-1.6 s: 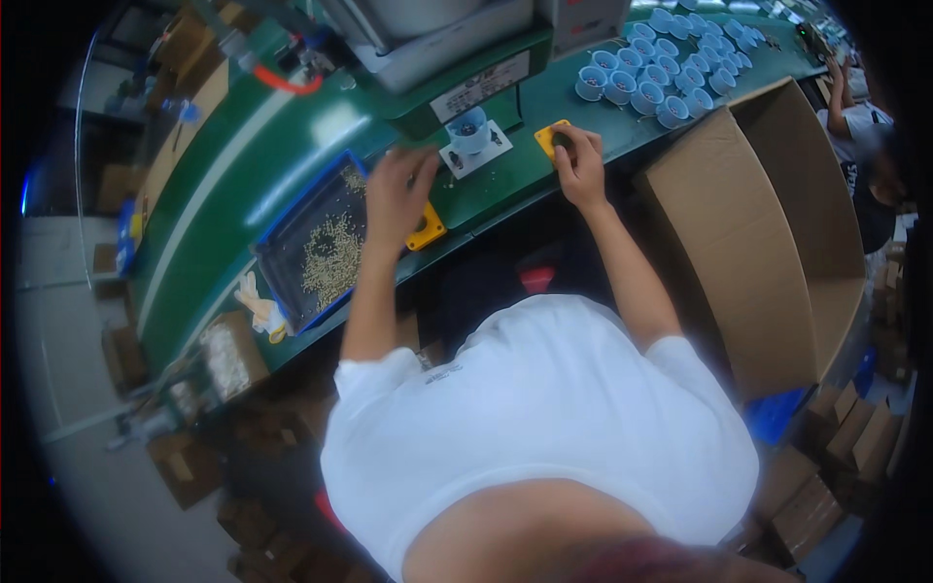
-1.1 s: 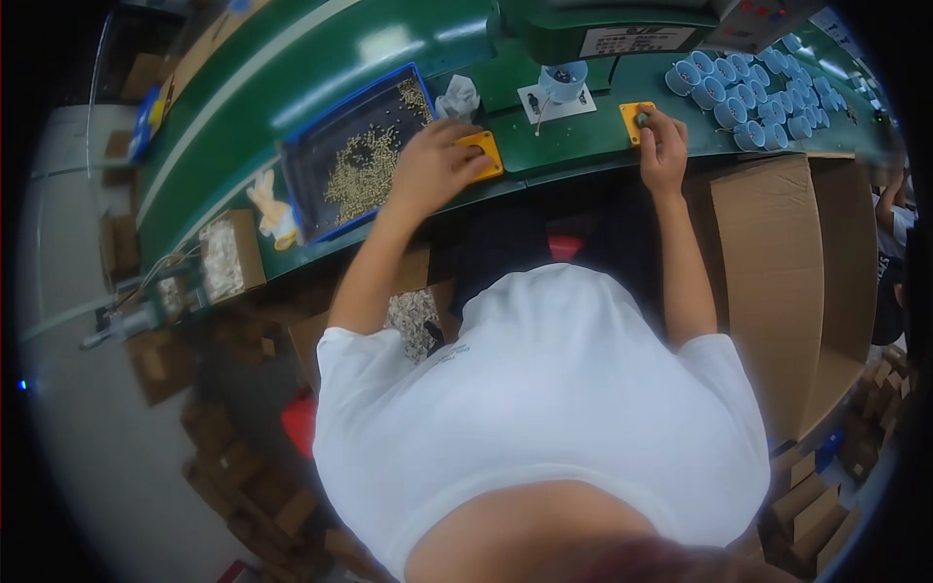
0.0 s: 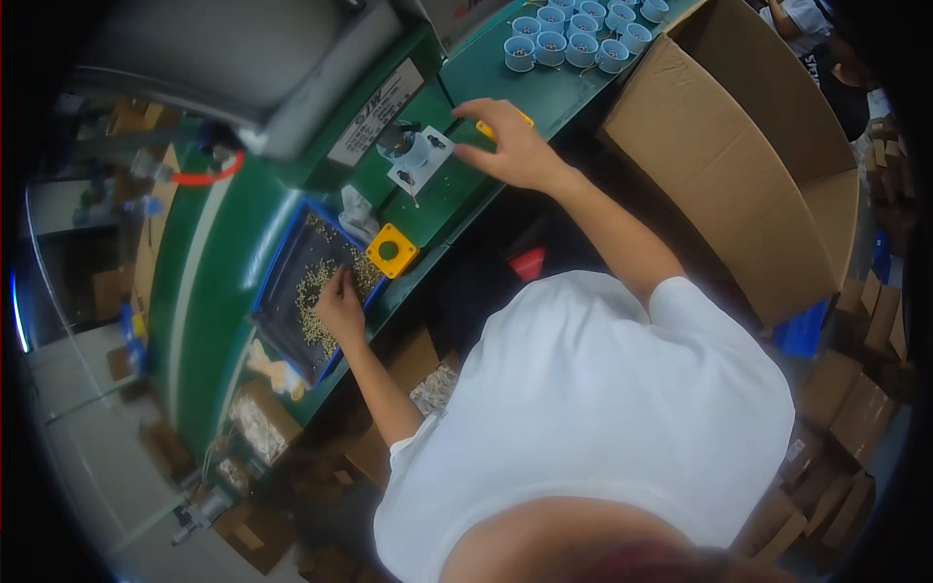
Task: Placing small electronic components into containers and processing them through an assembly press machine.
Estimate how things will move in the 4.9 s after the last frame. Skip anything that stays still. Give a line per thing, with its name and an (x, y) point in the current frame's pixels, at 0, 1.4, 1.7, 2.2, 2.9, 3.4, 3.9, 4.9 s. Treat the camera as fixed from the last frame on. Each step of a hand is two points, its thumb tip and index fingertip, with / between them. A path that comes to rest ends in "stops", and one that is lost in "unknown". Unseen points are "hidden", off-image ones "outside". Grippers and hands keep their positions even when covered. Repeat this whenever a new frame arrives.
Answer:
light blue plastic cup: (519, 54) (496, 68) (413, 141) (408, 146) stops
left hand: (348, 271)/(342, 265) (346, 269)/(339, 264) (347, 269)/(339, 264) (346, 268)/(340, 266) (380, 236)/(373, 234) (395, 204)/(389, 199) (378, 175)/(371, 170) (387, 162)/(380, 156)
right hand: (463, 142)/(463, 112) (493, 94)/(505, 71) (416, 164)/(417, 111) (455, 132)/(461, 98) (493, 114)/(493, 113) stops

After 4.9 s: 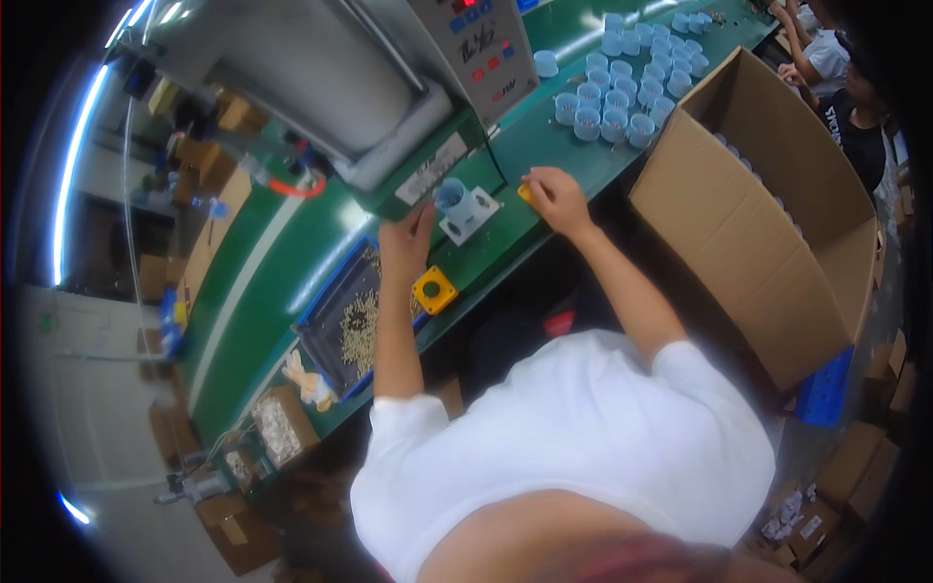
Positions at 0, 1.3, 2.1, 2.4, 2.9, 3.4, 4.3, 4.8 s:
light blue plastic cup: (588, 124) (588, 124) (588, 124) (588, 124) (582, 124) (466, 194) (453, 210) (453, 210)
left hand: (436, 218)/(431, 212) (401, 312)/(398, 307) (392, 313)/(389, 308) (389, 316)/(386, 311) (386, 316)/(383, 312) (387, 311)/(384, 307) (434, 303)/(430, 299) (437, 267)/(434, 265)
right hand: (535, 185)/(529, 181) (552, 191)/(547, 185) (458, 217)/(456, 170) (513, 106)/(526, 84) (559, 116)/(566, 101) (462, 213)/(475, 171) (520, 186)/(523, 175) (545, 185)/(540, 177)

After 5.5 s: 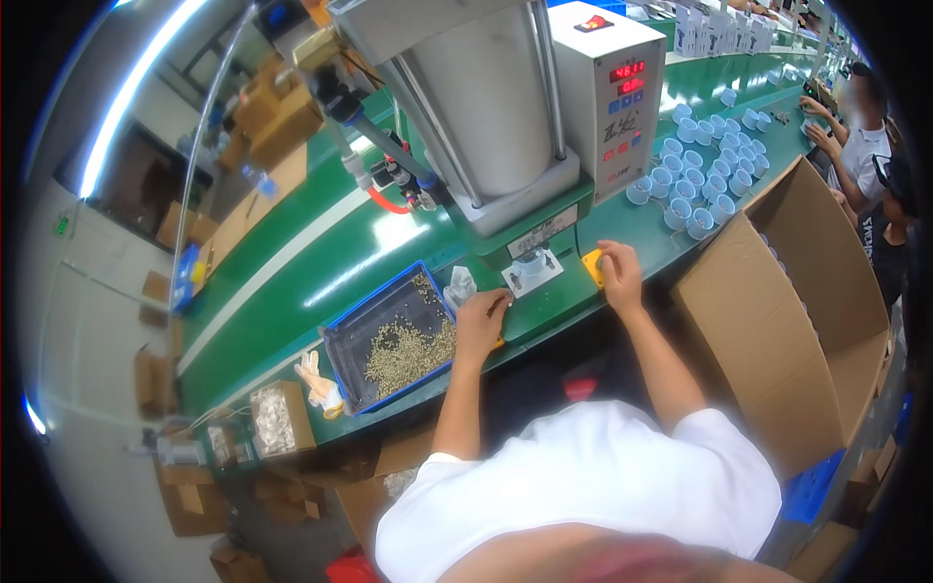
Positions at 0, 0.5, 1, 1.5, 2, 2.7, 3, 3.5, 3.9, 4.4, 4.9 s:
light blue plastic cup: (531, 262) (531, 262) (531, 262) (531, 262) (531, 262) (531, 262) (531, 262) (531, 262) (531, 262) (578, 241) hidden
left hand: (506, 300)/(505, 292) (493, 255)/(487, 243) (523, 247)/(516, 228) (523, 244)/(518, 228) (527, 243)/(521, 233) (483, 331)/(474, 325) (437, 341)/(430, 335) (424, 343)/(421, 339) (423, 344)/(419, 341) (416, 346)/(413, 341) (414, 345)/(411, 341)
right hand: (606, 257)/(603, 251) (606, 251)/(604, 246) (605, 252)/(603, 246) (606, 252)/(603, 246) (605, 250)/(601, 244) (605, 269)/(604, 255) (607, 283)/(607, 260) (608, 282)/(609, 259) (558, 272)/(568, 235) (569, 237)/(588, 203) (601, 166)/(611, 146)

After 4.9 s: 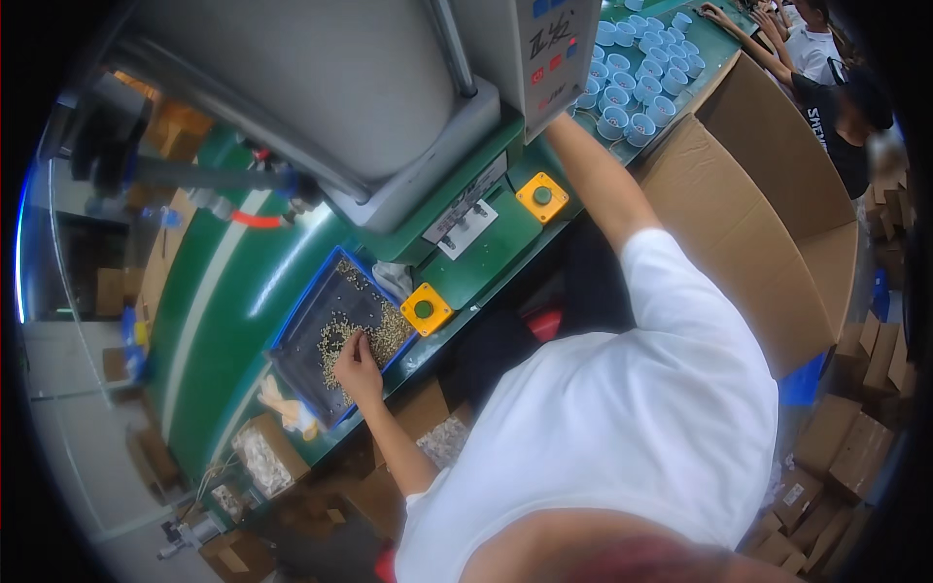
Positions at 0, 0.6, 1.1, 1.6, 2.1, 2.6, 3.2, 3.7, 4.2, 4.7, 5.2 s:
light blue plastic cup: hidden (519, 166) (455, 220) stops
left hand: (362, 338)/(358, 333) (355, 331)/(350, 328) (356, 335)/(352, 334) (363, 331)/(359, 332) (425, 322)/(422, 314) (426, 310)/(422, 305) (451, 280)/(449, 273) (434, 248)/(427, 240) (439, 202)/(425, 179) (432, 263)/(425, 252) (405, 297)/(396, 291)
right hand: (512, 87)/(520, 64) (499, 184)/(516, 141) (437, 236)/(450, 191) (438, 231)/(448, 186) (529, 203)/(529, 187) (538, 195)/(536, 184) (552, 204)/(551, 184) (554, 200)/(551, 187) (556, 198)/(552, 191) (550, 206)/(550, 193) (539, 206)/(542, 191)

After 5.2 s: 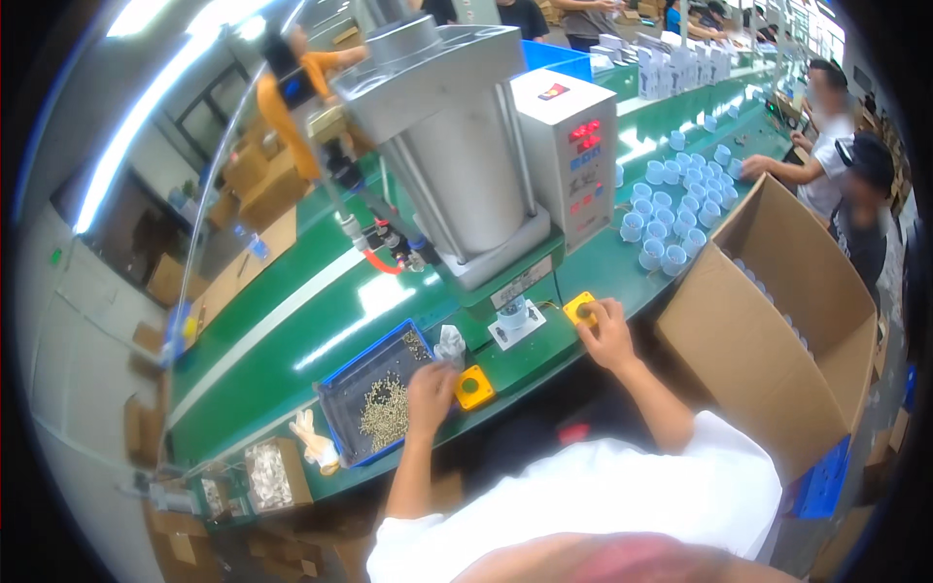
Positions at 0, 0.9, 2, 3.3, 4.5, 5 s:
light blue plastic cup: hidden hidden hidden (528, 320) (496, 305) (496, 305)
left hand: (455, 377)/(449, 371) (414, 396)/(412, 393) (406, 400)/(401, 396) (409, 395)/(405, 392) (445, 402)/(441, 398) (447, 399)/(446, 397)
right hand: (582, 321)/(586, 308) (580, 313)/(585, 292) (548, 220)/(558, 199) (522, 318)/(525, 304) (630, 359)/(604, 334) (627, 512)/(599, 502)

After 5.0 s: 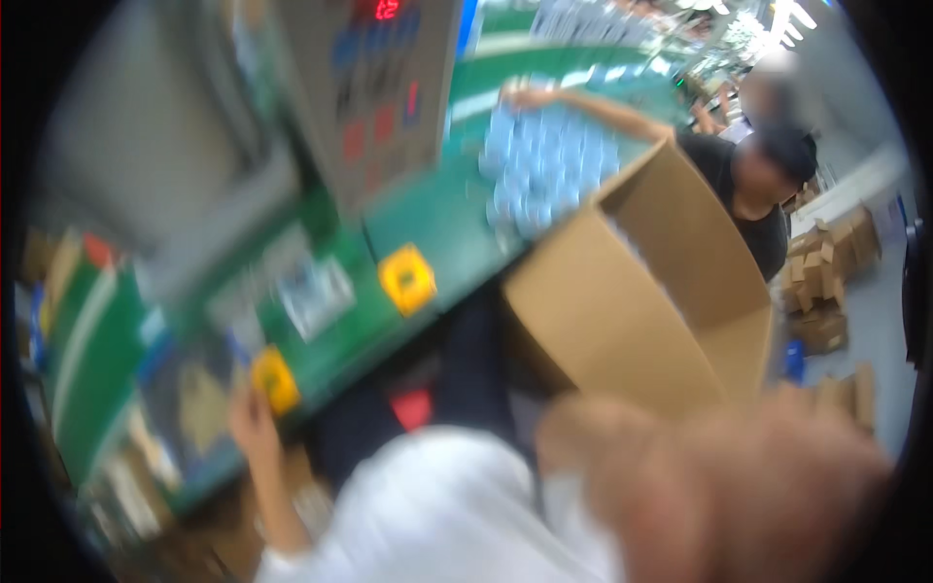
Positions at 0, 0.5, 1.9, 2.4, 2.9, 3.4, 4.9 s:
left hand: (284, 406)/(284, 402) (268, 388)/(261, 383) (276, 407)/(274, 404) (282, 400)/(278, 394) (283, 403)/(280, 398) (282, 406)/(277, 402) (275, 384)/(269, 374)
right hand: outside outside (759, 543)/(750, 546) (772, 516)/(762, 520) (795, 548)/(809, 536) (819, 470)/(829, 456) (456, 287)/(449, 268)

